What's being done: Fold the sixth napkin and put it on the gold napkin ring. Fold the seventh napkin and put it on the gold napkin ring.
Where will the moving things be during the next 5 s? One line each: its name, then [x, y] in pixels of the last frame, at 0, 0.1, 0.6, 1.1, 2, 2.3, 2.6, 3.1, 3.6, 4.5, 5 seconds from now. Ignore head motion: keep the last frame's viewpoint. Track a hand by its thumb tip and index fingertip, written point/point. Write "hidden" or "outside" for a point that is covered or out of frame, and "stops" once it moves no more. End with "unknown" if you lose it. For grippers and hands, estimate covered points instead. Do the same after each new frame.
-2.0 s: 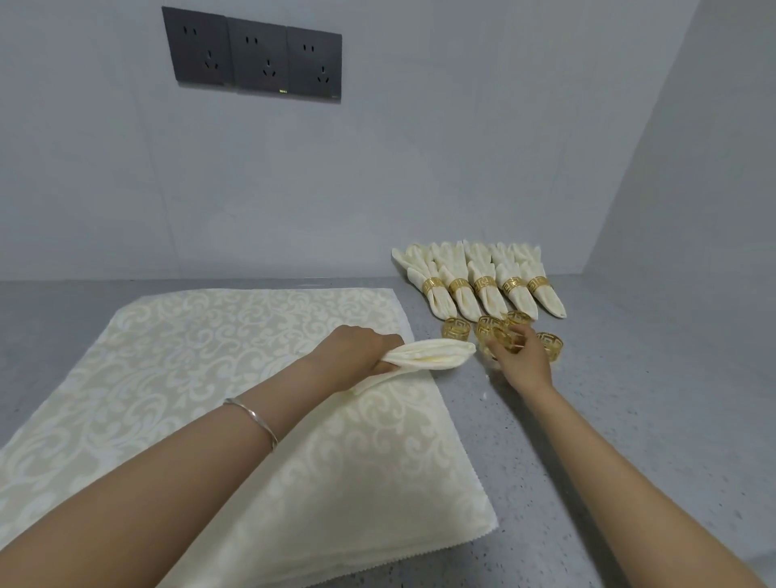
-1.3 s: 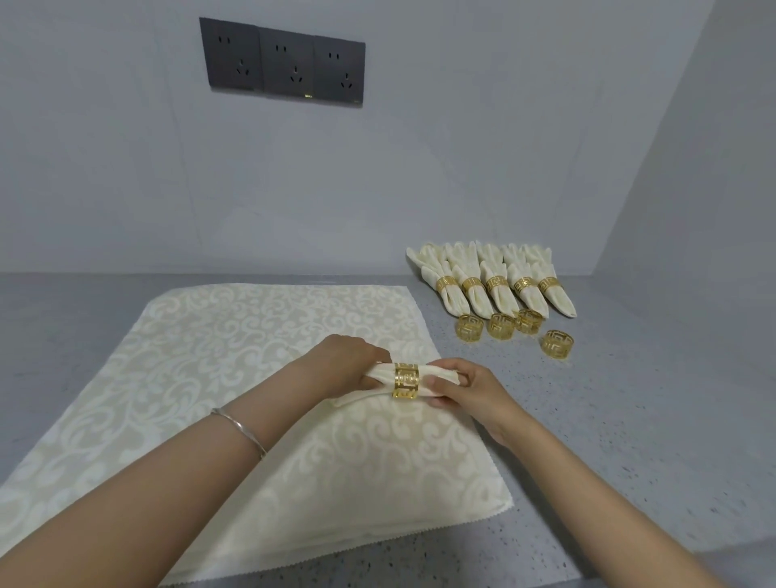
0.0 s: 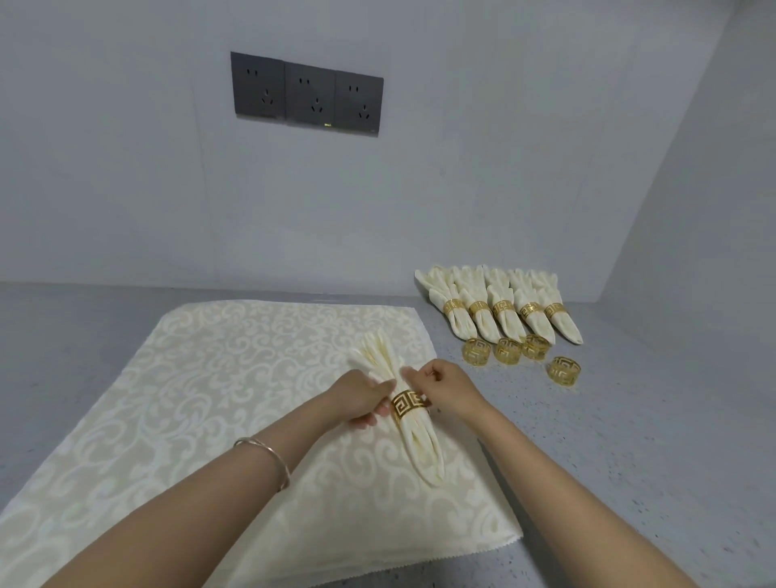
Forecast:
cream folded napkin: [406, 412] [409, 409] [475, 355] [606, 328] [603, 348] stops
gold napkin ring: [409, 402] [410, 401] [479, 363] [620, 344] [613, 362] stops
bunch of gold napkin rings: [520, 354] [520, 354] [520, 354] [520, 354] [522, 357] [520, 360] [497, 362] [487, 359] stops
cream patterned napkin: [267, 400] [267, 400] [267, 400] [267, 400] [267, 400] [267, 400] [267, 400] [267, 400] [267, 400] [300, 372] [319, 389]
left hand: [392, 377]/[387, 403] [396, 374]/[394, 398] [462, 337]/[466, 346] [547, 345]/[522, 324] [515, 346]/[496, 311] [543, 385]/[497, 328] [511, 375]/[477, 327] [439, 418]/[411, 361] [325, 576]/[338, 470] [256, 523]/[277, 493] [204, 497]/[144, 509]
right hand: [401, 368]/[416, 385] [402, 372]/[416, 387] [498, 338]/[495, 350] [610, 346]/[630, 346] [558, 337]/[553, 331] [544, 337]/[531, 336] [513, 334]/[497, 337] [468, 380]/[461, 356] [384, 554]/[369, 505] [395, 507]/[386, 499] [424, 494]/[472, 503]

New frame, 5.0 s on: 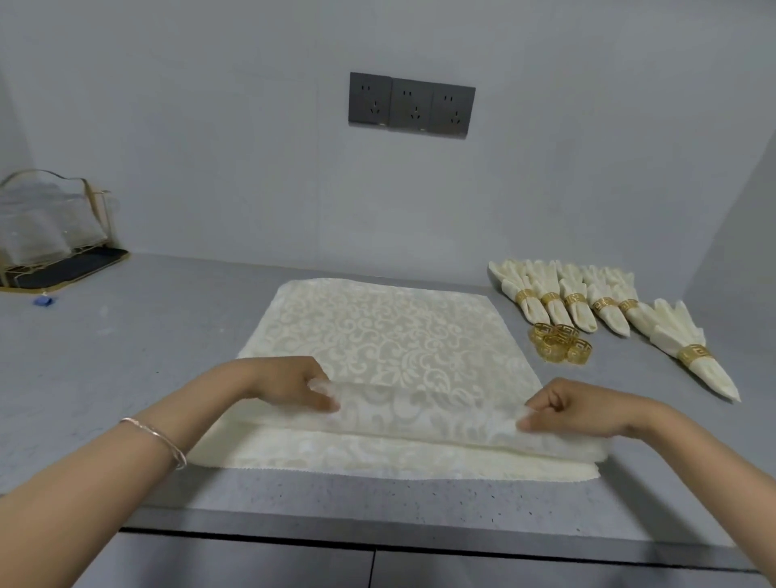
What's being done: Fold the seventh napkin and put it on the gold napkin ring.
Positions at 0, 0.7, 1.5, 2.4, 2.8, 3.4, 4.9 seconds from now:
left hand: [344, 403]/[308, 403] [325, 308]/[322, 314] [321, 302]/[320, 304] [377, 349]/[371, 326] [333, 341]/[320, 321] [315, 337]/[293, 318] unknown
right hand: [515, 421]/[557, 432] [473, 322]/[482, 329] [464, 318]/[469, 321] [399, 348]/[401, 330] [476, 356]/[482, 338] [385, 323]/[395, 304] [391, 363]/[375, 359]

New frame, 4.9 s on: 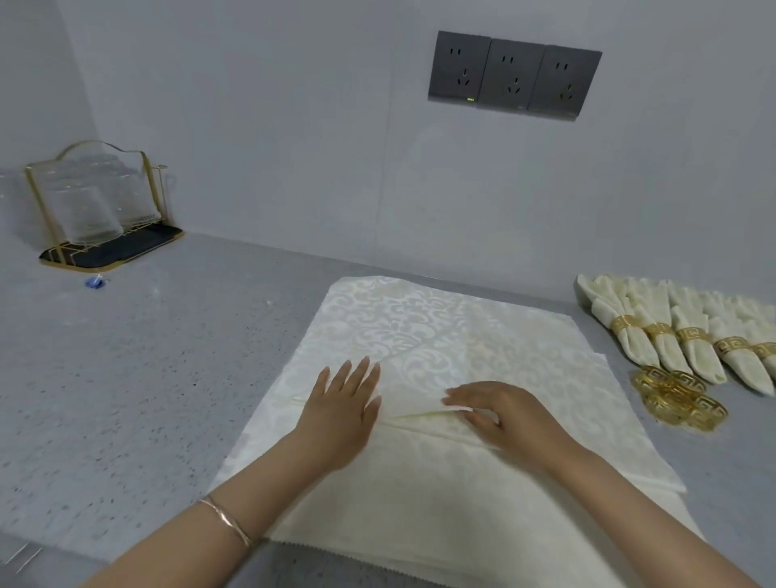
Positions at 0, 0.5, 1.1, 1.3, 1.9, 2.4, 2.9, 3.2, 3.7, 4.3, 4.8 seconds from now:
cream patterned napkin: [467, 394] [467, 388] [472, 390] [472, 390] [472, 390] [486, 396] [496, 400] [484, 390] [479, 393] [482, 397] [476, 400]
right hand: [462, 409]/[441, 399] [455, 415]/[444, 411] [412, 365]/[409, 340] [436, 357]/[437, 332] [555, 363]/[571, 331] [556, 363]/[580, 340] [586, 346]/[610, 346] [516, 418]/[510, 412] [515, 434]/[501, 419] [501, 441]/[487, 441] [493, 379]/[493, 355]

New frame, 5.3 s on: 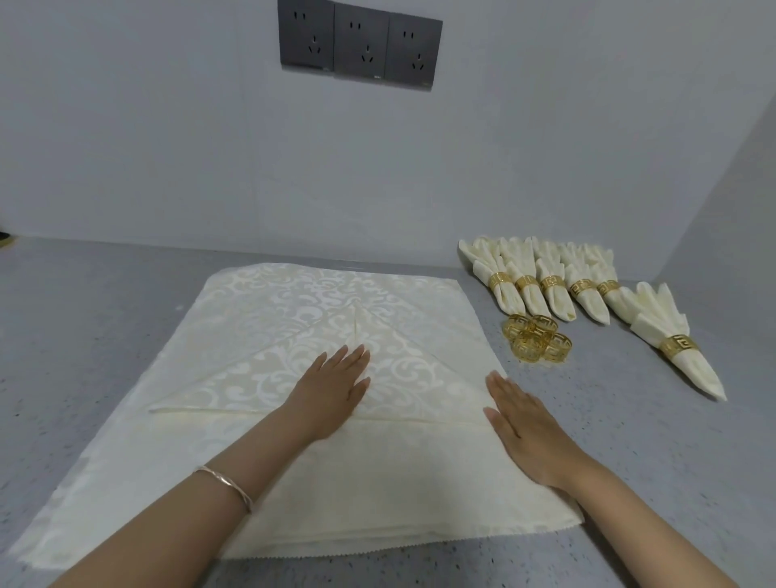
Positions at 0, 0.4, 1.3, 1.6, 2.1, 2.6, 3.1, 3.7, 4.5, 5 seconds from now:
cream patterned napkin: [359, 373] [353, 366] [332, 355] [329, 356] [327, 354] [331, 357] [325, 362] [355, 404] [371, 370] [377, 381]
left hand: [366, 374]/[369, 345] [372, 400]/[369, 393] [367, 375]/[355, 393] [364, 384]/[349, 392] [364, 388]/[365, 348] [362, 393]/[364, 350] [351, 340]/[363, 341] [287, 390]/[328, 389] [328, 367]/[296, 371] [342, 337]/[341, 337]
right hand: [487, 408]/[488, 372] [457, 424]/[444, 386] [379, 305]/[385, 299] [365, 320]/[371, 314] [388, 340]/[377, 319] [420, 377]/[409, 346] [342, 418]/[330, 410] [418, 431]/[407, 424] [407, 378]/[412, 366] [420, 366]/[426, 355]

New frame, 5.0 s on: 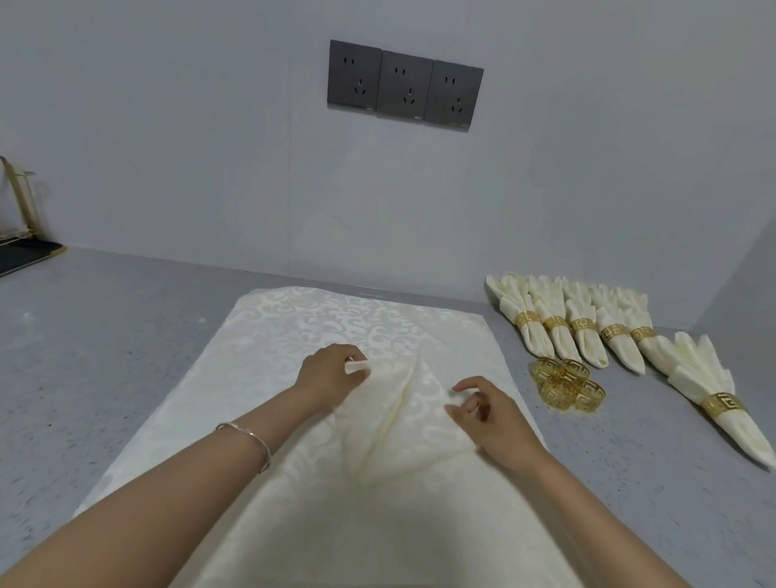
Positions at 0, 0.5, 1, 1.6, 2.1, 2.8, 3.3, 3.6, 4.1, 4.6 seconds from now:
cream patterned napkin: [400, 418] [396, 423] [396, 419] [391, 421] [397, 420] [387, 410] [389, 409] [396, 420] [428, 441] [436, 444]
left hand: [367, 368]/[366, 368] [390, 416]/[362, 368] [377, 428]/[369, 386] [378, 437]/[383, 387] [380, 439]/[392, 392] [381, 429]/[398, 401] [369, 371]/[366, 346] [356, 360]/[342, 379] [422, 408]/[416, 359] [424, 422]/[431, 386]
right hand: [446, 406]/[452, 394] [427, 389]/[437, 377] [426, 386]/[422, 369] [409, 394]/[406, 365] [435, 468]/[419, 428] [424, 406]/[437, 416] [420, 407]/[440, 412] [427, 399]/[439, 400] [435, 393]/[448, 376] [462, 418]/[442, 408]

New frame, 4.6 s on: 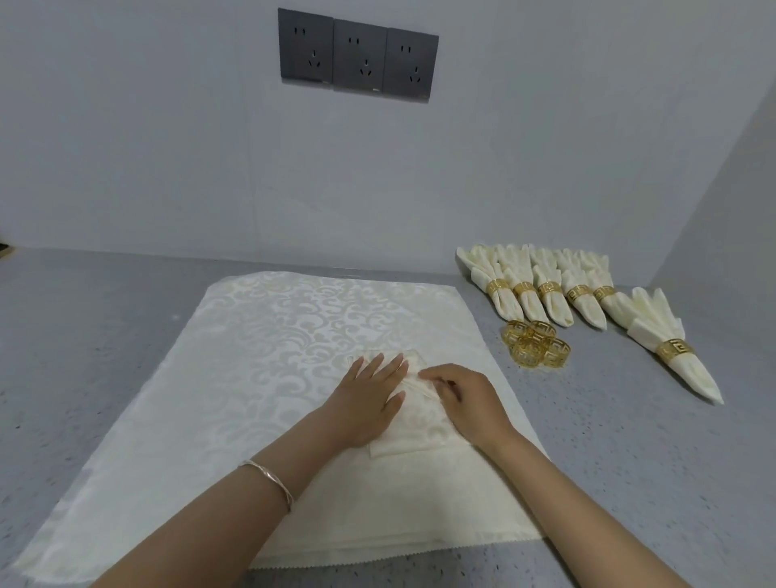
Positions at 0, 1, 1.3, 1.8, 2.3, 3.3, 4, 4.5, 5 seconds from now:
cream patterned napkin: [415, 410] [404, 403] [410, 390] [410, 389] [404, 390] [414, 397] [414, 409] [420, 391] [428, 396]
left hand: [401, 390]/[407, 356] [374, 456]/[390, 403] [393, 391]/[370, 404] [382, 383]/[386, 366] [390, 381]/[410, 368] [402, 439]/[406, 351] [409, 444]/[416, 384] [400, 373]/[370, 376] [417, 364]/[421, 335]
right hand: [438, 384]/[418, 376] [439, 448]/[449, 429] [441, 419]/[462, 430] [436, 404]/[426, 387] [418, 418]/[409, 384] [414, 402]/[407, 403] [425, 445]/[421, 424] [441, 408]/[449, 410] [439, 405]/[456, 401]

